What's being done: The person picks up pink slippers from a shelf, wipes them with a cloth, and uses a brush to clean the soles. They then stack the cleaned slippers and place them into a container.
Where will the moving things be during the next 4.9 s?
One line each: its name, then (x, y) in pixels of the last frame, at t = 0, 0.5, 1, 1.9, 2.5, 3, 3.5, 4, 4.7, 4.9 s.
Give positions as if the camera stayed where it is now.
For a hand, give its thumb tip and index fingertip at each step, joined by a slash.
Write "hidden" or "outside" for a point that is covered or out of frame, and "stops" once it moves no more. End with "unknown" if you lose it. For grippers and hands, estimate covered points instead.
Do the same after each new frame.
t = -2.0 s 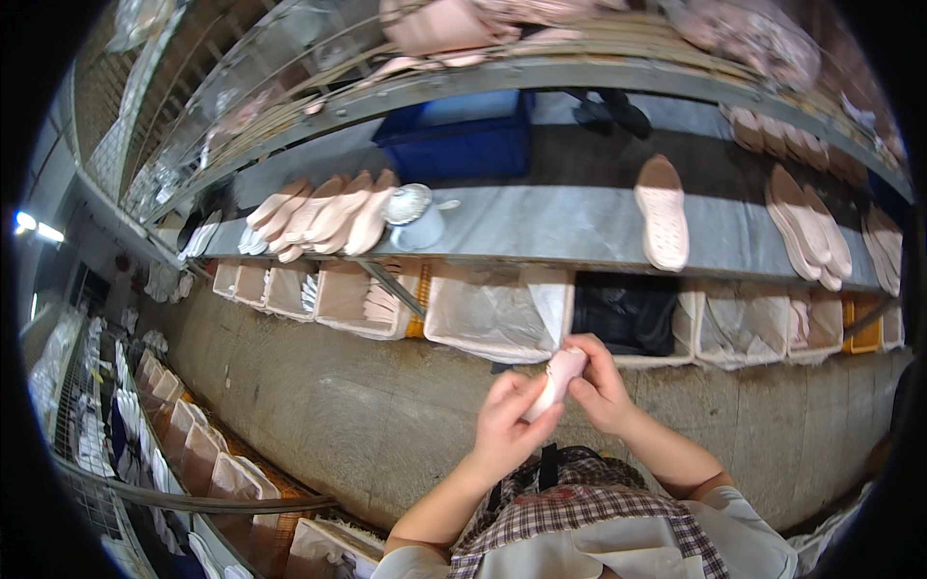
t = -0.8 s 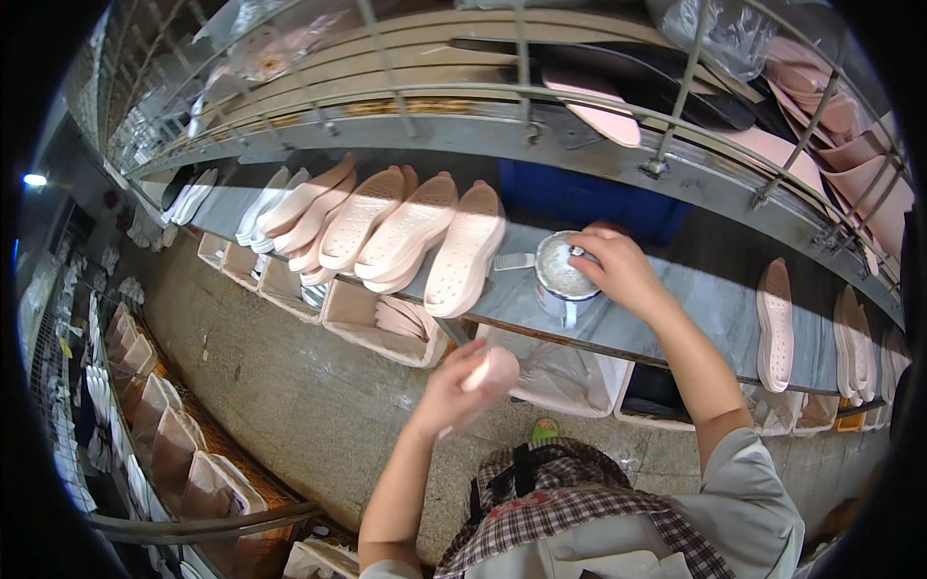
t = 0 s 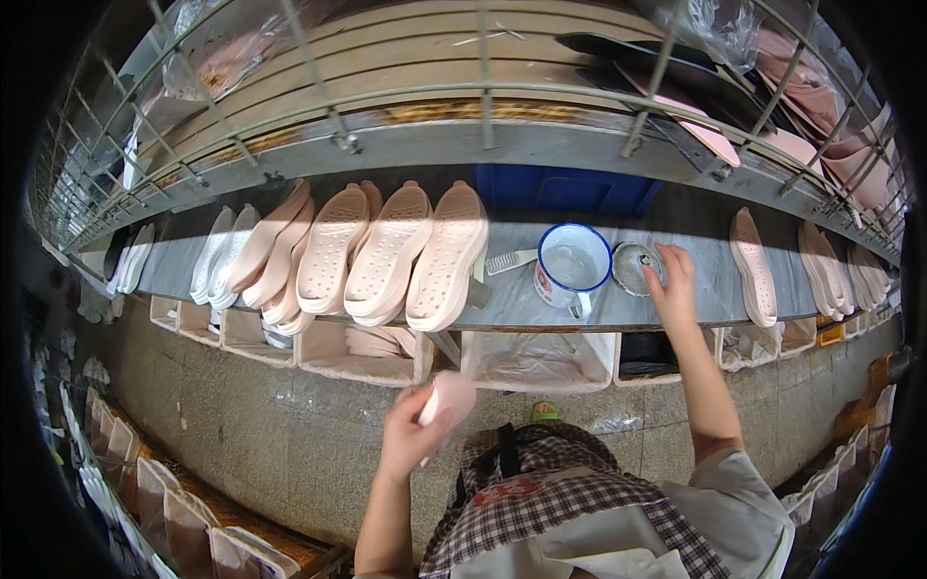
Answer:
pink slipper sole: (445, 407) (432, 442) (457, 440) (468, 462) (445, 478) (451, 480) stops
small dark cloth piece: (479, 269) (485, 272) (572, 254) (550, 357) (521, 452) (530, 454) stops
left hand: (452, 415)/(442, 387) (447, 461)/(435, 433) (472, 460)/(464, 429) (489, 481)/(486, 448) (488, 507)/(498, 477) (492, 510)/(504, 482) (495, 507)/(507, 476) stops
right hand: (646, 267)/(655, 254) (488, 282)/(499, 274) (583, 257)/(583, 247) (591, 227)/(585, 216) (501, 471)/(509, 451) (508, 468)/(514, 460) (504, 475)/(518, 459) (504, 472)/(518, 465) (504, 477)/(519, 465) (507, 465)/(522, 459)

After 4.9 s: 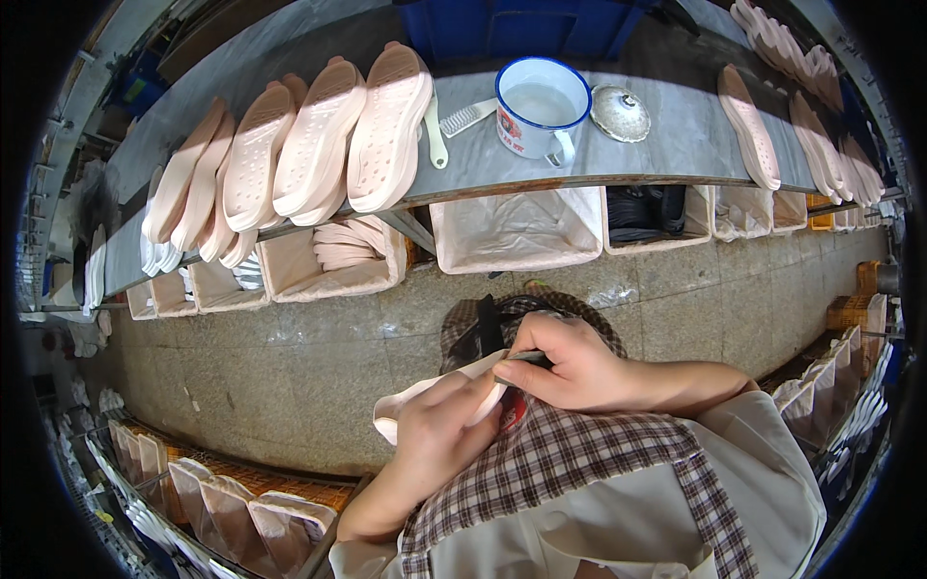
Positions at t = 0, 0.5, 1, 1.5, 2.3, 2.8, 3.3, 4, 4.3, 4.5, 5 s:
pink slipper sole: (439, 391) (443, 394) (442, 397) (441, 396) (440, 394) (441, 393) (435, 403) (428, 408) (430, 411) (438, 402) (461, 367)
small dark cloth piece: (526, 356) (539, 336) (536, 349) (540, 364) (539, 370) (537, 328) (489, 129) (482, 131) stops
white scrubbing brush: (474, 114) (474, 114) (474, 114) (474, 114) (474, 114) (474, 114) (474, 114) (448, 90) (437, 81) (489, 36) (535, 101)
left hand: (496, 413)/(501, 371) (493, 420)/(503, 385) (496, 423)/(508, 386) (495, 419)/(505, 382) (498, 418)/(511, 379) (493, 423)/(507, 380) (473, 419)/(464, 387) (456, 421)/(446, 394) (456, 422)/(446, 398) (463, 414)/(451, 391) (486, 379)/(476, 354)
right hand: (502, 364)/(519, 352) (510, 356)/(529, 346) (512, 372)/(527, 357) (515, 387)/(538, 373) (516, 383)/(541, 368) (519, 326)/(542, 320) (484, 169)/(467, 142) (460, 119)/(457, 106) (451, 79)/(444, 68) (487, 61)/(492, 22) (560, 107)/(554, 96)

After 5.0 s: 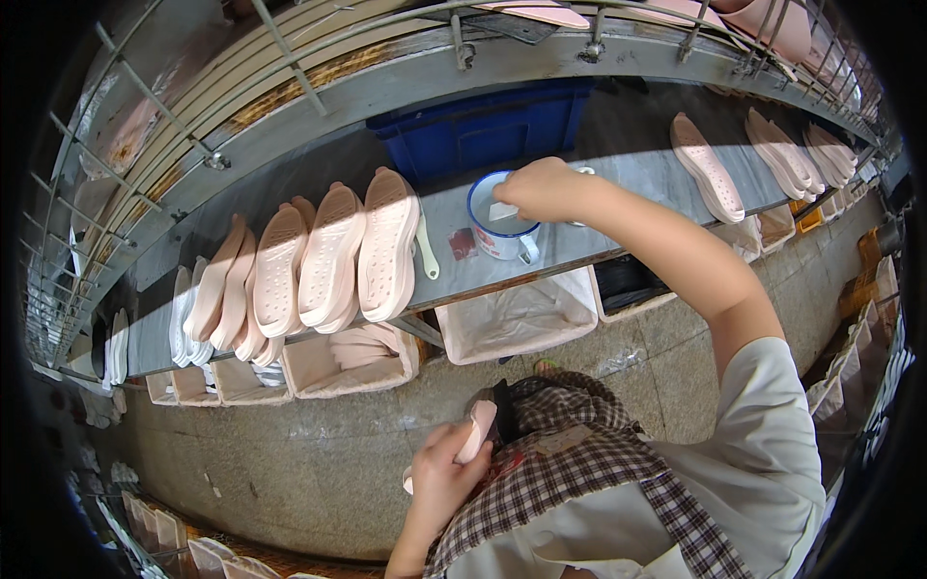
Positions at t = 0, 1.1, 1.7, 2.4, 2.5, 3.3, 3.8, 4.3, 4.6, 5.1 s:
pink slipper sole: (466, 439) (441, 450) (439, 463) (442, 462) (445, 462) (441, 453) (442, 450) (476, 429) (474, 427) (467, 416)
white scrubbing brush: (504, 208) (482, 393) (490, 410) (494, 417) (492, 415) (492, 417) (496, 390) (520, 205) (504, 208) (498, 206)
left hand: (489, 447)/(478, 427) (489, 448)/(483, 422) (492, 454)/(489, 427) (494, 453)/(489, 427) (494, 453)/(490, 427) (490, 449)/(488, 423) (489, 451)/(487, 425) (492, 446)/(477, 429) (489, 444)/(473, 425) (494, 425)/(470, 406)
right hand: (525, 209)/(519, 200) (511, 404)/(489, 385) (520, 426)/(501, 406) (524, 429)/(503, 410) (524, 429)/(502, 408) (527, 429)/(506, 411) (526, 402)/(508, 384) (552, 208)/(545, 200) (535, 213)/(533, 208) (532, 227)/(519, 208)

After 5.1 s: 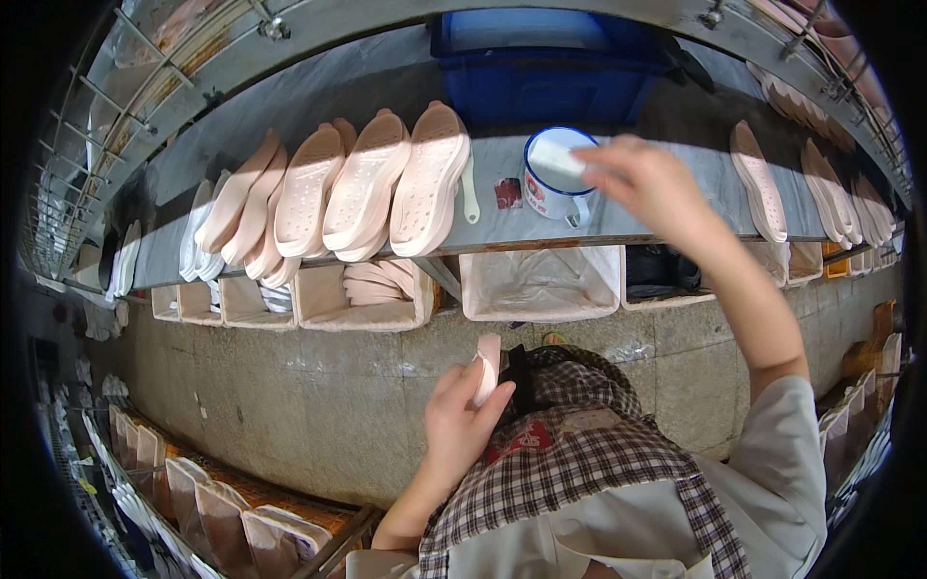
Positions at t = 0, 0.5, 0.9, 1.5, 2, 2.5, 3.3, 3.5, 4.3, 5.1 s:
pink slipper sole: (482, 373) (455, 409) (454, 413) (449, 410) (449, 403) (448, 405) (453, 395) (451, 391) (456, 389) (452, 397)
white scrubbing brush: (561, 158) (516, 360) (501, 355) (512, 364) (512, 361) (505, 359) (499, 309) (514, 341) (505, 330) (489, 358)
left hand: (508, 389)/(488, 363) (516, 389)/(506, 368) (515, 395)/(505, 372) (510, 398)/(504, 369) (506, 392)/(496, 367) (503, 393)/(496, 365) (502, 398)/(494, 374) (500, 398)/(493, 373) (495, 398)/(489, 374) (495, 396)/(485, 371)
right hand: (591, 189)/(580, 167) (534, 376)/(522, 348) (533, 382)/(521, 353) (532, 382)/(520, 355) (532, 380)/(520, 351) (529, 379)/(516, 351) (525, 335)/(513, 305) (544, 363)/(528, 331) (529, 347)/(514, 322) (518, 377)/(502, 347)

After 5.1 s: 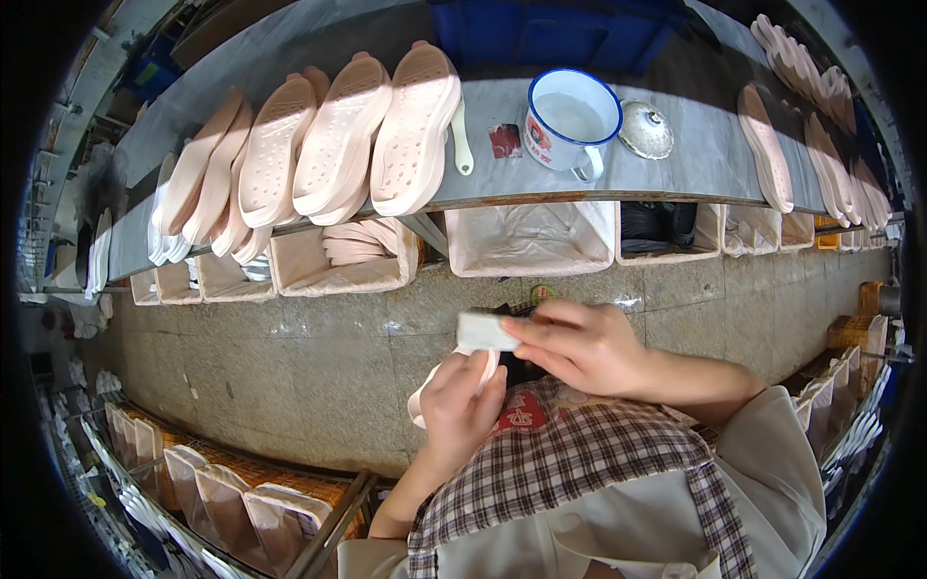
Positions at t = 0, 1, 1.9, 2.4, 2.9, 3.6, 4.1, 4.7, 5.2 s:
pink slipper sole: (452, 376) (468, 377) (450, 365) (444, 362) (450, 350) (392, 354) (383, 323) (376, 333) (371, 340)
white scrubbing brush: (494, 333) (492, 356) (501, 345) (503, 344) (484, 262) (496, 136) (486, 145) stops
left hand: (499, 373)/(488, 346) (490, 394)/(474, 371) (498, 366)/(488, 342) (502, 366)/(489, 339) (468, 384)/(448, 365) (410, 392)/(381, 386) (377, 348)/(369, 334) (421, 326)/(409, 301) (394, 360)/(372, 343)
right hand: (527, 352)/(510, 320) (528, 366)/(505, 334) (535, 365)/(517, 333) (548, 360)/(527, 326) (511, 276)/(501, 252) (484, 163)/(492, 125) (484, 241)/(472, 206) (664, 210)/(677, 184) (527, 298)/(519, 267)

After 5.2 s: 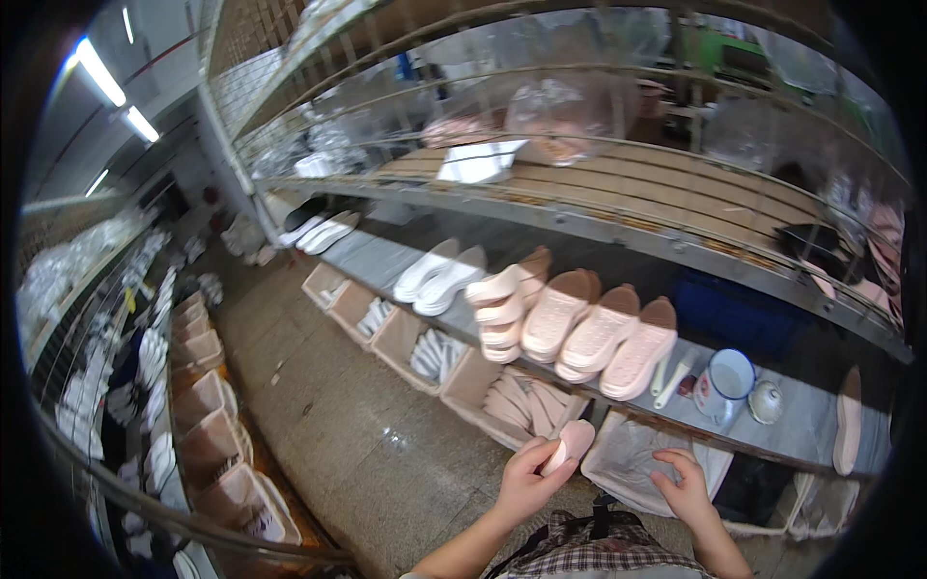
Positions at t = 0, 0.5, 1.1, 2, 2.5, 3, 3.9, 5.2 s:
pink slipper sole: (569, 446) (485, 447) (429, 498) (489, 485) (562, 476) (595, 458) hidden (850, 412)
left hand: (575, 463)/(567, 448) (499, 452)/(492, 431) (375, 545)/(334, 531) (411, 466)/(374, 441) (557, 467)/(510, 390) (591, 470)/(575, 403) (624, 504)/(647, 454) (558, 550)/(557, 546)
right hand: (650, 479)/(657, 458) (536, 513)/(548, 430) (476, 532)/(457, 461) (520, 530)/(499, 453) (551, 527)/(568, 431) (588, 493)/(624, 428) unknown

